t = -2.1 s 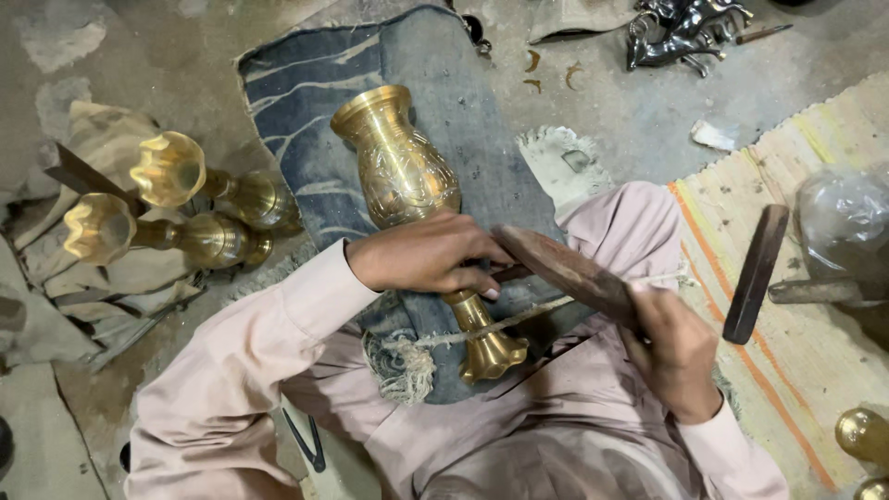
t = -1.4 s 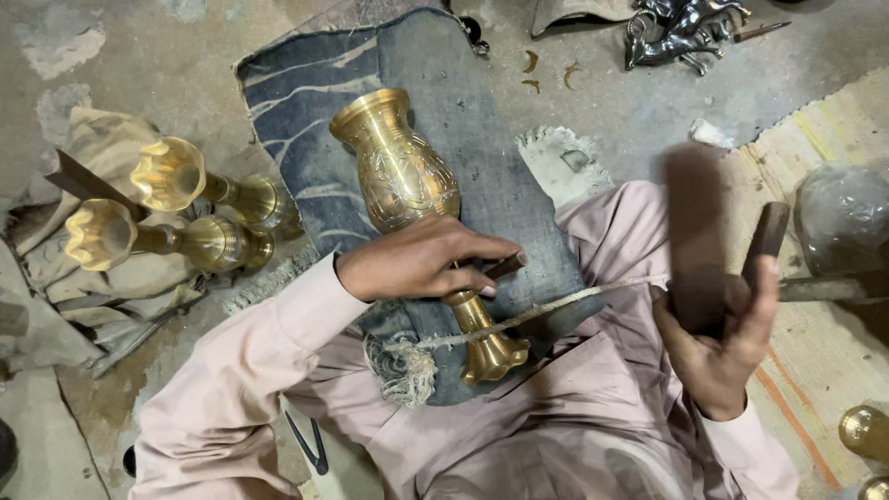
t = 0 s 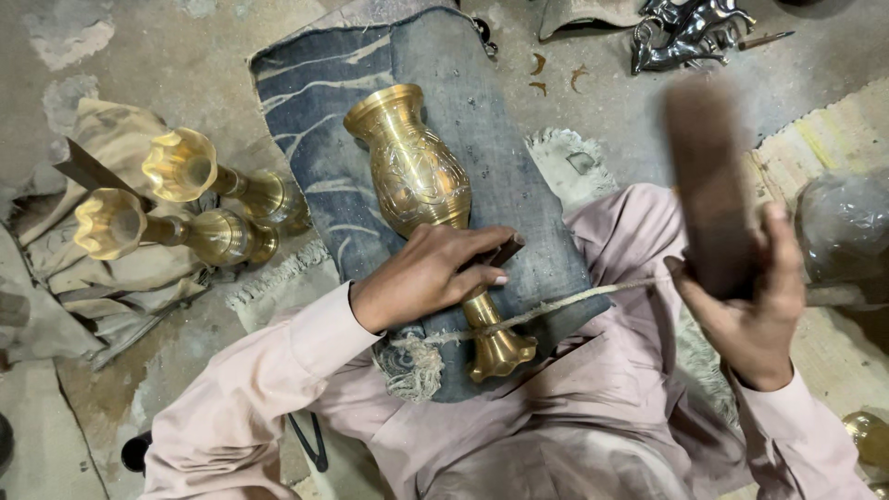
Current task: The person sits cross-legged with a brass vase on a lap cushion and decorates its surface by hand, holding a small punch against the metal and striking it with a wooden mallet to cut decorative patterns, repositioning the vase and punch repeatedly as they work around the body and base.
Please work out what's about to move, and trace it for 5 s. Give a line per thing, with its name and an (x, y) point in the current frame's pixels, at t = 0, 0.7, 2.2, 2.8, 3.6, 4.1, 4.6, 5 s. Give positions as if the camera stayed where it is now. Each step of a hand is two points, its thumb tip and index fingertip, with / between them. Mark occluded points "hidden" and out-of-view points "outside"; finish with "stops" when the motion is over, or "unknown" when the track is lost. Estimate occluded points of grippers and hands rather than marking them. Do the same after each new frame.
flat wooden mallet: (710, 192) (717, 193) (597, 267) (563, 296) (674, 230) (700, 149) (598, 241) (533, 258)
small metal punch: (503, 253) (505, 263) (500, 287) (495, 277) (490, 265) (480, 267) (478, 275) (469, 279)
left hand: (503, 277)/(514, 234) (505, 285)/(517, 251) (486, 304)/(521, 274) (468, 290)/(498, 288) (487, 291)/(499, 256) (484, 290)/(488, 259) (481, 296)/(487, 267) (475, 295)/(481, 267)
right hand: (676, 274)/(770, 218) (646, 277)/(689, 236) (629, 291)/(654, 257) (636, 302)/(633, 271) (689, 264)/(732, 211) (688, 249)/(746, 183) (643, 263)/(654, 224) (635, 256)/(619, 227)

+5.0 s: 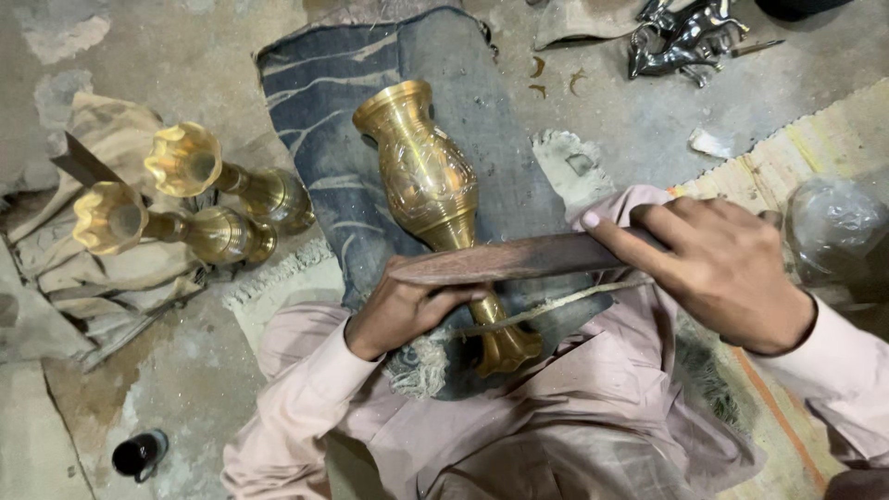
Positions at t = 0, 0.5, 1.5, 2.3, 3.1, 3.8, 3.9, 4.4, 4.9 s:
flat wooden mallet: (535, 257) (584, 210) (583, 302) (567, 298) (641, 264) (701, 236) (608, 279) (599, 287) (583, 294)
small metal punch: (471, 277) (460, 281) (339, 121) (370, 102) (517, 252) (524, 254) (526, 263) (526, 268) (509, 275)
left hand: (477, 294)/(484, 266) (474, 292)/(472, 277) (361, 111)/(355, 91) (381, 125)/(383, 93) (508, 283)/(533, 237) (516, 283)/(544, 242) (515, 289)/(543, 250) (507, 293)/(539, 262) (498, 299)/(531, 274)
right hand: (635, 255)/(620, 226) (664, 256)/(674, 188) (581, 402)/(563, 340) (564, 379)/(550, 326) (611, 344)/(640, 291) (629, 318)/(681, 275) (623, 324)/(676, 275) (617, 325)/(664, 279) (613, 320)/(643, 288)

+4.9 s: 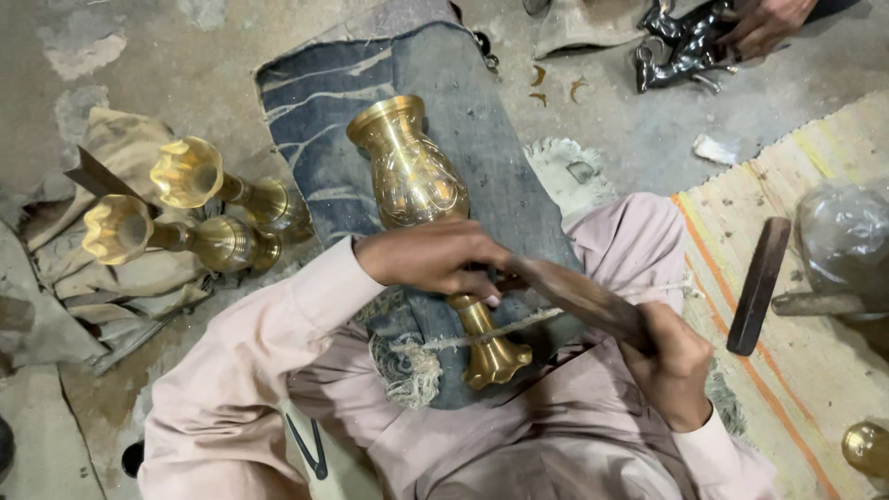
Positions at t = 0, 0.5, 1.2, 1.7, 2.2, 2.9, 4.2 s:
flat wooden mallet: (586, 301) (585, 297) (721, 225) (742, 200) (723, 222) (810, 256) (568, 304)
left hand: (497, 307)/(531, 281) (491, 307)/(514, 286) (511, 293)/(534, 256) (506, 294)/(530, 255) (503, 299)/(523, 263) (493, 303)/(517, 274) (483, 316)/(505, 300)
right hand: (617, 328)/(647, 295) (629, 331)/(657, 287) (643, 304)/(677, 272) (627, 296)/(672, 254) (635, 302)/(663, 263) (671, 291)/(716, 278) (642, 329)/(654, 306)

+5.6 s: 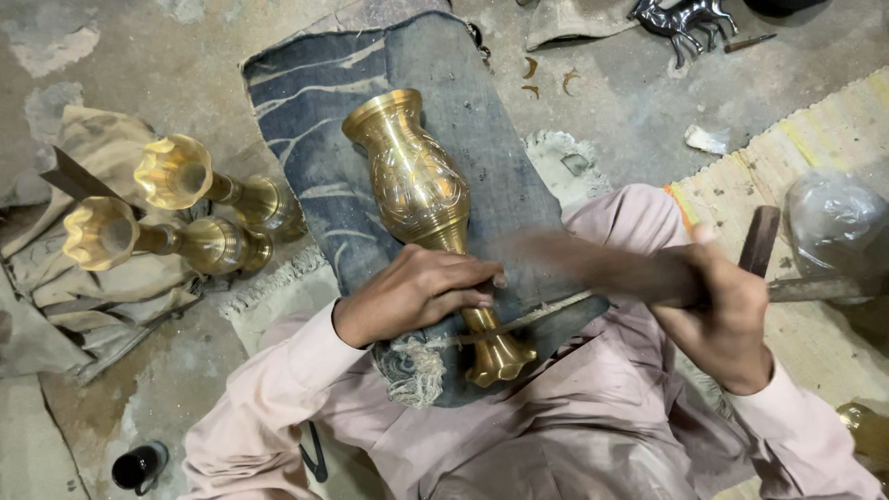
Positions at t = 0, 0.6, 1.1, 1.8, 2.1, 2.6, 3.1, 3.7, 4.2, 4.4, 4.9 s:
flat wooden mallet: (611, 269) (519, 271) (524, 259) (599, 285) (555, 296) (601, 282) (614, 271) (640, 273) (657, 281) (598, 280) (629, 294)
small metal punch: (490, 283) hidden hidden (324, 120) (336, 98) (481, 246) (513, 254) (515, 269) (513, 279) (511, 278) (508, 284)
left hand: (486, 301)/(498, 268) (478, 302)/(496, 276) (473, 288)/(482, 273) (350, 96)/(356, 120) (368, 91)/(348, 116) (490, 265)/(504, 235) (511, 288)/(529, 235) (513, 297)/(536, 261) (504, 305)/(531, 270) (502, 308)/(527, 271) (494, 307)/(520, 276)
right hand: (641, 284)/(681, 222) (631, 275)/(606, 231) (642, 264)/(604, 224) (566, 374)/(562, 329) (536, 390)/(520, 328) (568, 364)/(571, 332) (590, 351)/(625, 300) (598, 327)/(643, 289) (605, 325)/(637, 301) (610, 325)/(656, 285) (614, 322)/(659, 286)

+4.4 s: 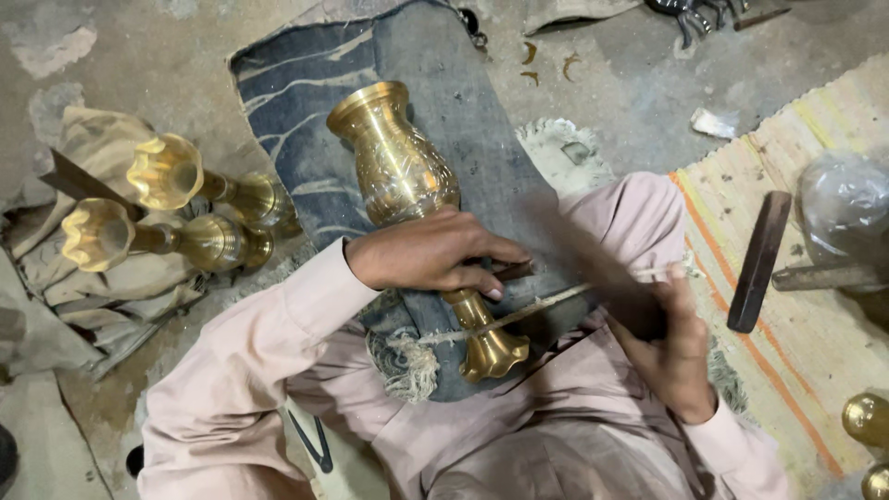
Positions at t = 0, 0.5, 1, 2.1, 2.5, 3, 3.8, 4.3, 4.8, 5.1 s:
flat wooden mallet: (600, 271) (632, 285) (671, 238) (571, 264) (590, 266) (762, 240) (660, 282) (779, 222) (536, 252) (525, 248)
small metal punch: (510, 271) (507, 277) (507, 258) (498, 270) (494, 275) (495, 290) (488, 295) (487, 269) (462, 280) (449, 286)
left hand: (501, 301)/(527, 264) (493, 301)/(519, 269) (502, 285)/(519, 241) (487, 287)/(487, 269) (486, 294)/(509, 264) (484, 309)/(507, 277) (472, 308)/(498, 289) (483, 296)/(492, 259) (470, 295)/(470, 274) (461, 295)/(458, 280)
right hand: (613, 317)/(659, 275) (617, 313)/(662, 276) (646, 301)/(707, 256) (650, 298)/(650, 257) (643, 299)/(659, 260) (629, 298)/(655, 282) (634, 311)/(640, 272) (683, 284)/(726, 248) (635, 277)/(634, 219) (634, 262)/(620, 209)

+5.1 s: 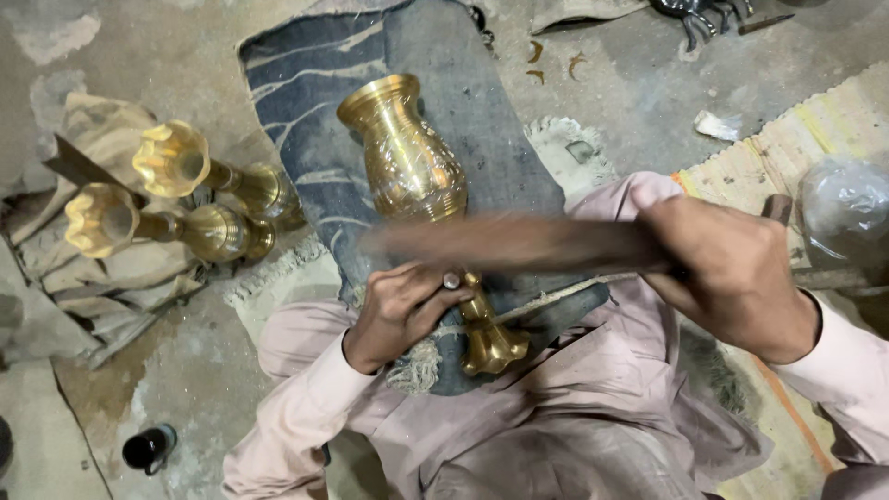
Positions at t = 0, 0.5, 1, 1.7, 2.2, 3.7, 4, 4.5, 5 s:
flat wooden mallet: (528, 244) (511, 266) (586, 249) (545, 301) (558, 292) (636, 287) (575, 291) (568, 288) (562, 301)
small metal punch: (451, 281) (393, 259) (331, 235) (323, 105) (377, 151) (516, 273) (511, 280) (507, 287) hidden
left hand: (464, 290)/(461, 275) (458, 293)/(460, 277) (363, 234)/(345, 223) (359, 89)/(356, 96) (398, 155)/(412, 128) (503, 302)/(537, 271) (494, 301)/(527, 279) (486, 305)/(522, 280) (475, 304)/(519, 282)
right hand: (636, 261)/(625, 207) (629, 255)/(584, 218) (662, 294)/(657, 226) (556, 399)/(549, 336) (557, 376)/(554, 331) (611, 333)/(649, 289) (614, 330)/(644, 304) (601, 330)/(625, 307) (610, 334)/(638, 296)

